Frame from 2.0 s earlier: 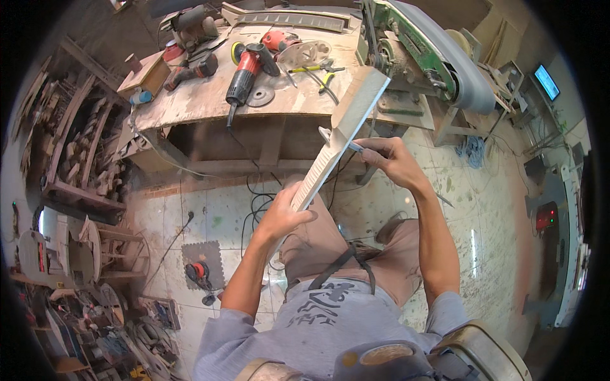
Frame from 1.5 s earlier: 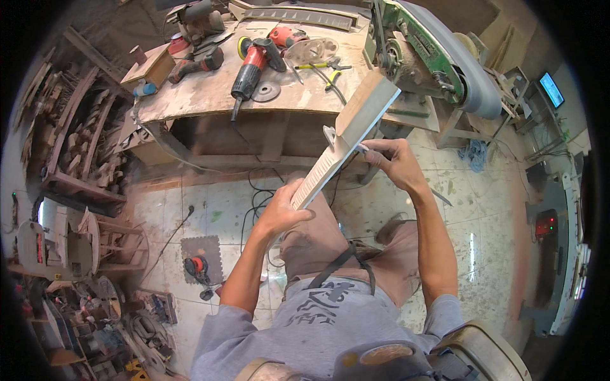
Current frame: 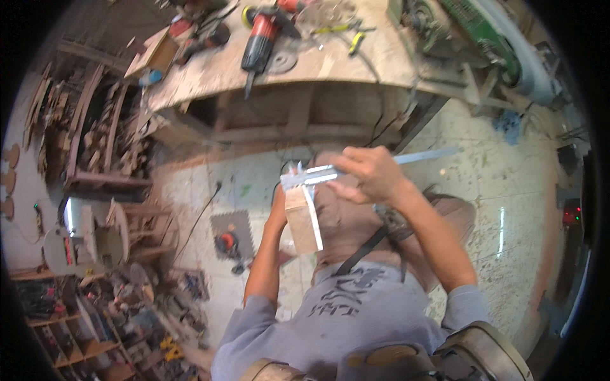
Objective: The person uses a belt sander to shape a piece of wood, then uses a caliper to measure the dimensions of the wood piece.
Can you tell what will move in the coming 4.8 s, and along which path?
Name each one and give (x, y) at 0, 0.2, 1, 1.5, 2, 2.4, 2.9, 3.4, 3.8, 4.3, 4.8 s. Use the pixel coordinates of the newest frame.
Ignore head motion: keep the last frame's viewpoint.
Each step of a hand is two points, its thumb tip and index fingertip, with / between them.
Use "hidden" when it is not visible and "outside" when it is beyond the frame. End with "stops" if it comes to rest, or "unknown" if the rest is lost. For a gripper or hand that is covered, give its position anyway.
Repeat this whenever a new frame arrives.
wooden guitar neck: (301, 211) (314, 166) (522, 166) (531, 143) (521, 132) (520, 135) (517, 134) stops
long steel caliper: (351, 168) (373, 89) (382, 74) stops
left hand: (316, 192)/(308, 176) (315, 191)/(302, 174) (475, 204)/(468, 166) (504, 177)/(508, 153) (499, 175)/(510, 158) (499, 174)/(511, 163) (495, 169)/(503, 149) (494, 168)/(503, 149) (498, 168)/(507, 151) stops
right hand: (337, 179)/(338, 163) (369, 101)/(373, 84) unknown

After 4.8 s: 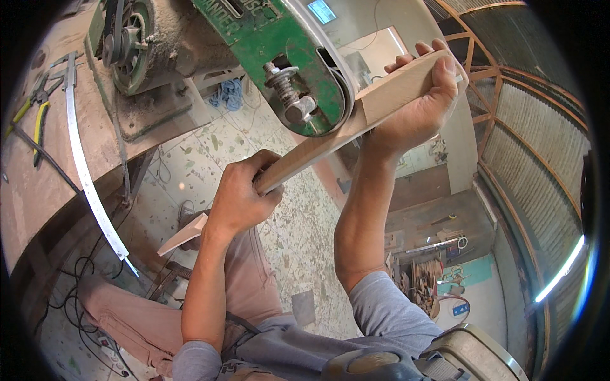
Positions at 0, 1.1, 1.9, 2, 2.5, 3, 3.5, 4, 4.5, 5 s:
wooden guitar neck: (300, 159) (313, 160) (309, 162) (309, 162) (313, 165) (309, 163) (304, 163) (302, 163) (305, 164) (363, 184)
left hand: (278, 185)/(277, 164) (292, 203)/(294, 191) (280, 189)/(275, 164) (279, 190)/(275, 164) (275, 192)/(272, 159) (282, 188)/(280, 158) (286, 183)/(283, 164) (288, 185)/(285, 168) (294, 192)/(289, 182) (326, 205)/(295, 167)
right hand: (449, 64)/(436, 47) (450, 60)/(423, 46) (465, 88)/(441, 39) (467, 91)/(441, 39) (471, 110)/(446, 48) (462, 91)/(436, 36) (459, 79)/(436, 36) (450, 66)/(426, 33) (433, 48)/(419, 39) (500, 131)/(481, 78)

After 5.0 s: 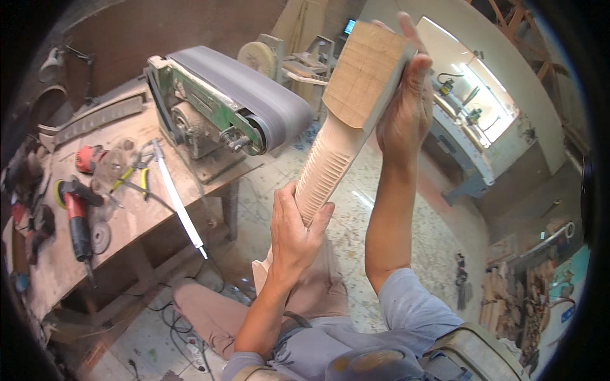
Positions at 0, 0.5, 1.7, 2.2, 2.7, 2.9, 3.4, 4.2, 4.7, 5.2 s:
wooden guitar neck: (323, 175) (134, 180) (127, 256) (162, 275) (191, 282) (202, 282) (212, 283) (197, 349) (206, 353) (214, 356)
long steel caliper: (175, 198) (175, 198) (165, 174) (187, 219) (165, 225) (189, 225) (201, 231) (209, 298) (206, 305) (207, 304)
left hand: (331, 203)/(300, 179) (169, 200)/(135, 197) (150, 282)/(146, 271) (184, 305)/(176, 289) (212, 314)/(194, 294) (223, 313)/(196, 294) (232, 313)/(205, 292) (206, 329)/(190, 319) (206, 334)/(183, 322) (199, 333)/(184, 321)
right hand: (431, 58)/(399, 25) (216, 216)/(223, 202) (204, 217)/(205, 211) (195, 227)/(201, 223) (202, 225)/(203, 231) (224, 227)/(219, 232) (234, 233)/(229, 236) (206, 329)/(213, 301) (205, 334)/(207, 309) (207, 331)/(212, 304)

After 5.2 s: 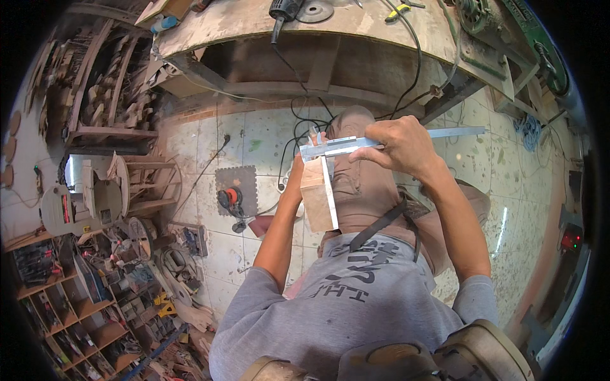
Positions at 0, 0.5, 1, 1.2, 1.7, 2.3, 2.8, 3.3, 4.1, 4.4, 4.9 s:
wooden guitar neck: (316, 187) (317, 185) (342, 106) (363, 75) (504, 110) (576, 183) (553, 138) (552, 141) stops
long steel caliper: (374, 141) (375, 140) (423, 32) (443, 65) (430, 47) stops
left hand: (329, 158)/(325, 138) (332, 159)/(326, 138) (352, 142)/(323, 127) (377, 114)/(338, 103) (488, 162)/(460, 114) (541, 199)/(551, 174) (528, 167)/(539, 157) (530, 171)/(542, 170) (527, 171)/(541, 162) (526, 173)/(540, 164) (528, 171)/(544, 174)
right hand: (354, 160)/(382, 145) (356, 158)/(386, 145) (418, 36)/(422, 40) (429, 21)/(433, 23) unknown

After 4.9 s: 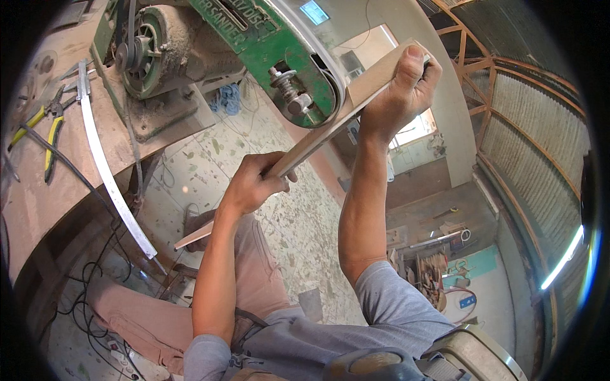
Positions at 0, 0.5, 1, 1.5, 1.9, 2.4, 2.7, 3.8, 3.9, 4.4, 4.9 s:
wooden guitar neck: (302, 152) (301, 163) (299, 157) (303, 152) (306, 157) (306, 152) (316, 146) (57, 296) (63, 306) (94, 319) (142, 320)
long steel caliper: (103, 169) (103, 169) (103, 169) (103, 169) (103, 169) (103, 169) (103, 169) (102, 128) (103, 128) (165, 187) (154, 251)
left hand: (283, 188)/(295, 164) (283, 193)/(281, 160) (285, 187)/(291, 164) (283, 182)/(286, 155) (282, 191)/(277, 151) (288, 183)/(295, 162) (297, 180)/(307, 160) (108, 331)/(70, 327) (112, 336)/(78, 322) (154, 356)/(110, 324) (195, 359)/(147, 331)
right hand: (416, 54)/(407, 46) (442, 81)/(416, 43) (424, 58)/(403, 45) (428, 66)/(409, 46) (447, 92)/(416, 48) (416, 58)/(407, 48) (397, 43)/(407, 47) (113, 164)/(119, 148) (123, 169)/(127, 153) (156, 191)/(140, 175) (148, 242)/(129, 226)

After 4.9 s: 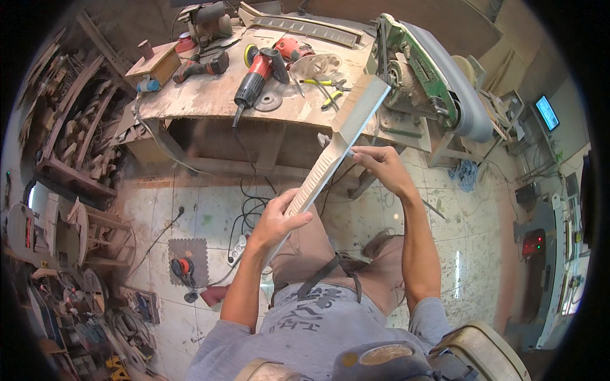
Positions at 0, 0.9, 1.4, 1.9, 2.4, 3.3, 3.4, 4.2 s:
wooden guitar neck: (317, 179) (325, 190) (322, 195) (248, 255) (254, 259) (261, 250) (260, 249) (244, 176)
long steel caliper: (356, 154) (375, 164) (384, 170) (304, 213) (302, 216) (314, 210) (311, 208) (361, 140)
left hand: (312, 217)/(309, 195) (317, 228)/(314, 200) (311, 232)/(311, 202) (280, 230)/(276, 214) (269, 240)/(263, 220) (277, 243)/(270, 228) (278, 242)/(270, 228) (255, 201)/(233, 198)
right hand: (356, 156)/(352, 150) (370, 168)/(365, 159) (368, 173)/(364, 165) (288, 224)/(305, 216) (290, 227)/(302, 216) (296, 219)/(309, 210) (297, 213)/(310, 204) (346, 96)/(352, 86)

